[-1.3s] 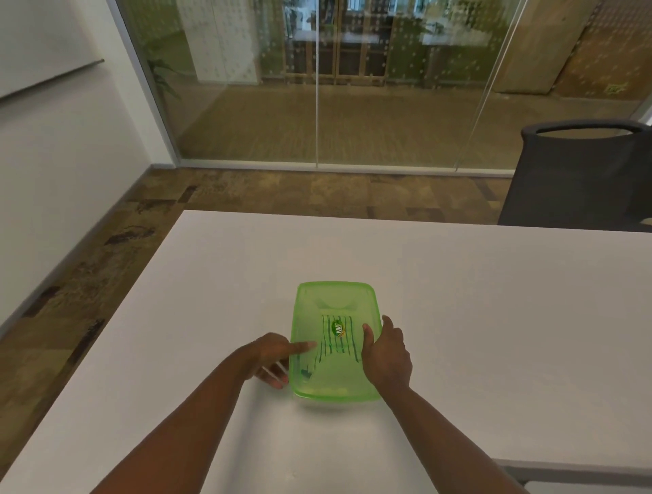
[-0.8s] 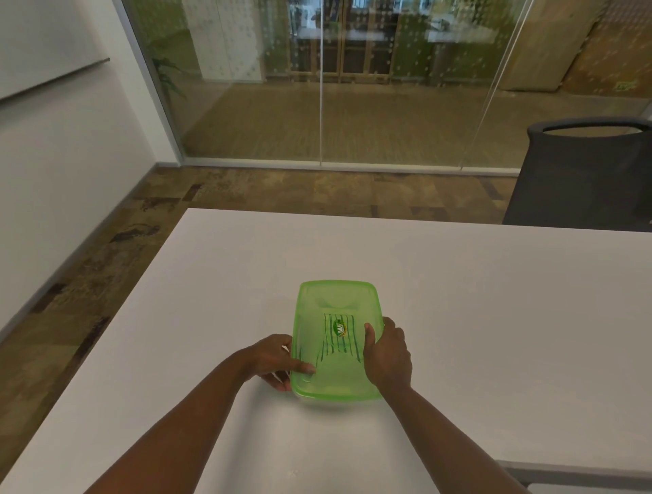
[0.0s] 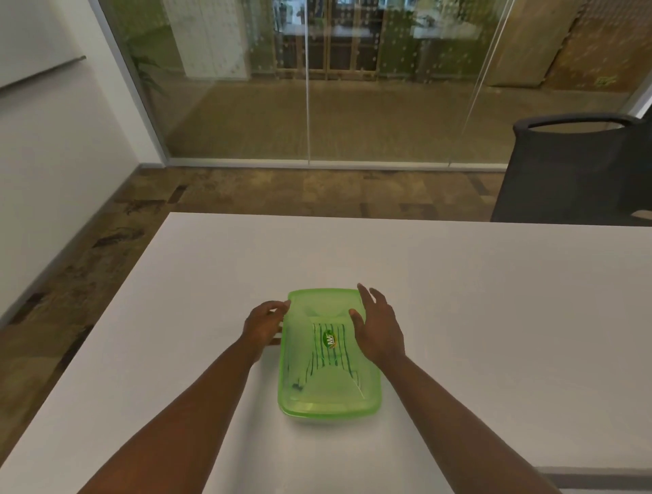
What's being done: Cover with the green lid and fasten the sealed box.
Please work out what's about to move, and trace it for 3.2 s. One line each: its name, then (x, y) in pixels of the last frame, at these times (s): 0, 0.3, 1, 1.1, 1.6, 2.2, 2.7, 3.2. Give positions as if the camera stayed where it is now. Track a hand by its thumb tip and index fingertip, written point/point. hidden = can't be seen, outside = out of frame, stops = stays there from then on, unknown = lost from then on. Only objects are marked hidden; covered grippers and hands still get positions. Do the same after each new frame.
clear plastic box with green lid: (328, 352) (329, 352) (330, 353) (329, 353) (330, 354) (294, 327) (216, 280) (199, 253)
left hand: (289, 300)/(290, 308) (300, 287)/(295, 296) (303, 294)/(296, 300) (300, 292)/(294, 302) (292, 339)/(283, 362) (262, 336)/(245, 337) (178, 288)/(182, 281) (163, 268)/(168, 257)
right hand: (353, 306)/(360, 282) (350, 303)/(346, 285) (350, 305)/(346, 285) (348, 304)/(345, 285) (358, 345)/(376, 345) (330, 345)/(334, 327) (247, 297)/(251, 289) (230, 267)/(235, 273)

